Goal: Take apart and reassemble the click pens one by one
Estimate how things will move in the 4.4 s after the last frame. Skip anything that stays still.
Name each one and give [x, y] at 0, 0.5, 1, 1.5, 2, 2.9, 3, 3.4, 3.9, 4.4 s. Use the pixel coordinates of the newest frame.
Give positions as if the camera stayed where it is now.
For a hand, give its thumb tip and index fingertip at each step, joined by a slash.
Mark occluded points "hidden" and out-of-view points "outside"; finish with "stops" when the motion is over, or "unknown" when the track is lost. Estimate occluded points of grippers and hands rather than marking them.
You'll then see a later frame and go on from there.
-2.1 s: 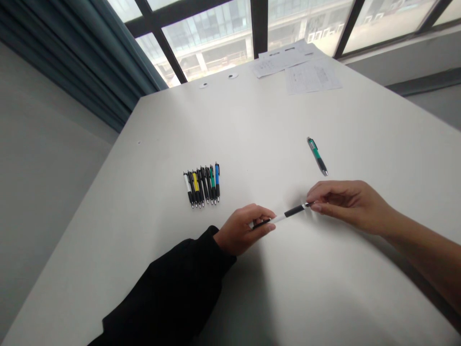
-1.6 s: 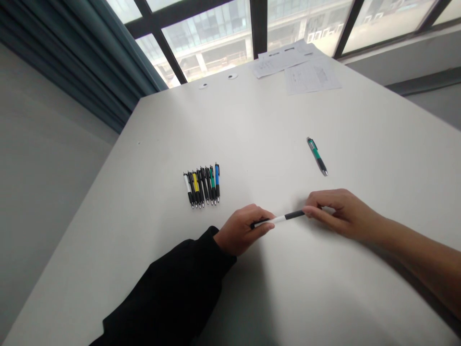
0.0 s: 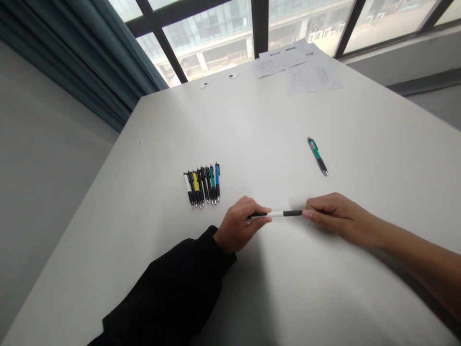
white click pen with black grip: [276, 214] [276, 219] [284, 219] [283, 219] [274, 204] [317, 155] stops
left hand: [272, 219]/[270, 215] [273, 207]/[260, 183] [288, 212]/[280, 178] [286, 211]/[277, 179] [281, 199]/[263, 173] [268, 187]/[260, 182] [268, 187]/[260, 183] [269, 188]/[262, 186] stops
right hand: [301, 218]/[325, 227] [296, 253]/[294, 265] [289, 244]/[279, 244] [289, 245]/[279, 244] [283, 237]/[300, 248] [321, 175]/[327, 185] [322, 175]/[327, 184] [323, 174]/[329, 184] [322, 176]/[329, 185] [319, 175]/[330, 188]

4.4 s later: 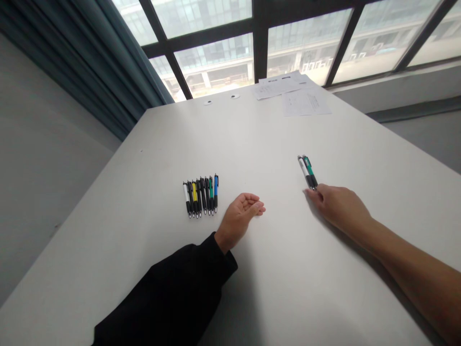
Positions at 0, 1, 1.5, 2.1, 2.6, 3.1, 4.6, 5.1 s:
blue click pen with black grip: [216, 192] [216, 192] [272, 219] [274, 204] [274, 204] [275, 206] [275, 210] [272, 210]
left hand: [264, 202]/[258, 201] [219, 195]/[213, 198] [265, 224]/[262, 223] [252, 207]/[248, 204] [250, 204]/[249, 210] [249, 203]/[251, 216] [249, 203]/[245, 229] [247, 202]/[253, 216]
right hand: [307, 191]/[318, 202] [293, 218]/[312, 228] [295, 215]/[294, 218] [303, 203]/[300, 200] [302, 200]/[303, 207] [302, 199]/[309, 215] [302, 200]/[313, 223] [300, 209]/[312, 228]

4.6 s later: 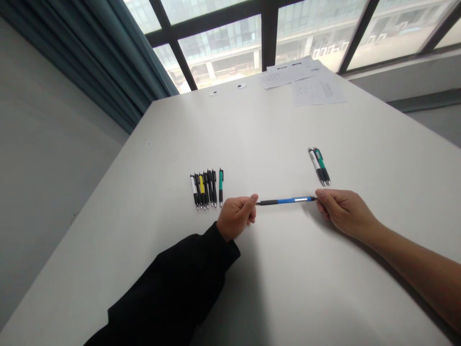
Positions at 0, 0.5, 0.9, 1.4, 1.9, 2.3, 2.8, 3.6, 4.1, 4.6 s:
blue click pen with black grip: [286, 201] [283, 201] [272, 205] [281, 225] [272, 216] [266, 222] [262, 221] stops
left hand: [258, 194]/[254, 220] [257, 192]/[262, 206] [269, 204]/[275, 199] [287, 214]/[288, 219] [296, 225]/[292, 225] [288, 218]/[286, 234] [284, 215]/[279, 237] [287, 216]/[286, 234] stops
right hand: [314, 191]/[324, 215] [312, 200]/[323, 220] [297, 225]/[306, 239] [298, 221]/[293, 218] [298, 214]/[294, 221] [297, 215]/[306, 236] [293, 225]/[291, 228] [293, 218]/[291, 218] [294, 217]/[293, 224] [296, 224]/[295, 223]

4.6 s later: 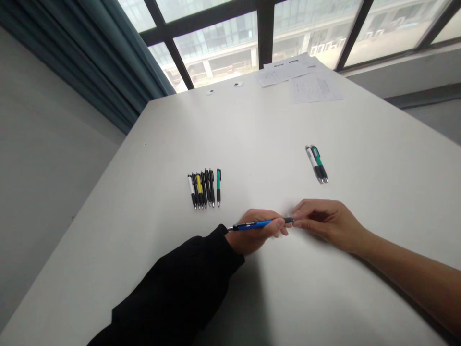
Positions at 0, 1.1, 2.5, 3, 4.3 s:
blue click pen with black grip: [260, 224] [253, 218] [255, 219] [243, 213] [246, 215]
silver cone tip of the blue pen: [295, 220] [295, 208] [293, 203] stops
small metal pen spring: hidden hidden [294, 221] [295, 210] [294, 207]
left hand: [285, 219]/[288, 234] [279, 214]/[283, 218] [281, 219]/[285, 219] [271, 215]/[273, 219] [275, 218]/[277, 222]
right hand: [294, 224]/[293, 223] [299, 214]/[296, 213] [301, 225]/[302, 229] [305, 217]/[305, 221] [302, 208]/[300, 211]

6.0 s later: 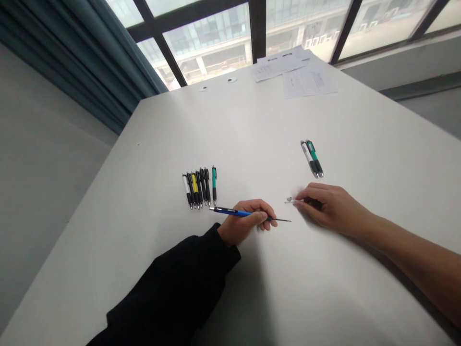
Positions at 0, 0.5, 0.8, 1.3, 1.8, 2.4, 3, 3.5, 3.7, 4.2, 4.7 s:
blue click pen with black grip: [241, 213] [243, 215] [243, 214] [232, 207] [232, 207] [233, 207] [233, 207] [233, 207] [233, 207] [263, 232] [280, 219]
thin ink refill: [282, 220] [284, 220] [288, 214] [289, 209] [288, 208] [289, 206] [289, 205] [289, 204] [289, 205] [287, 202] [287, 202]
left hand: [272, 215]/[274, 218] [277, 216]/[277, 219] [272, 211]/[273, 212] [257, 200]/[261, 201] [258, 200]/[259, 199] [258, 200]/[259, 201] [258, 200]/[259, 201] [258, 200]/[259, 202] [258, 201]/[259, 202] [292, 232]/[272, 227] [273, 228]/[268, 220]
right hand: [298, 203]/[297, 205] [295, 222]/[294, 226] [303, 216]/[304, 222] [308, 210]/[307, 214] [308, 209]/[307, 213] [308, 207]/[308, 211] [307, 206]/[308, 210] [308, 205]/[308, 210] [307, 206]/[307, 209] [293, 239]/[293, 235] [306, 221]/[308, 224]

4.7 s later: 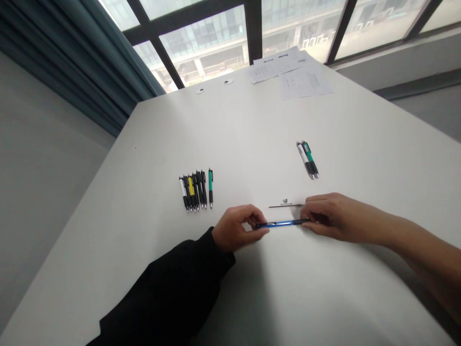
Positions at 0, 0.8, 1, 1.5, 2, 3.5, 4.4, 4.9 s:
blue click pen with black grip: [279, 223] [288, 223] [285, 225] [292, 226] [281, 216] [284, 211] [283, 215] [290, 230]
left hand: [272, 234]/[266, 224] [278, 235]/[276, 227] [278, 234]/[276, 229] [282, 238]/[282, 231] [270, 222]/[268, 218] [261, 215]/[260, 211] [265, 218]/[268, 217] [292, 242]/[292, 238]
right hand: [306, 225]/[309, 229] [314, 226]/[310, 216] [308, 228]/[305, 221] [316, 227]/[306, 220] [311, 218]/[305, 219] [313, 208]/[316, 214] [315, 218]/[316, 220] [313, 219]/[316, 220]

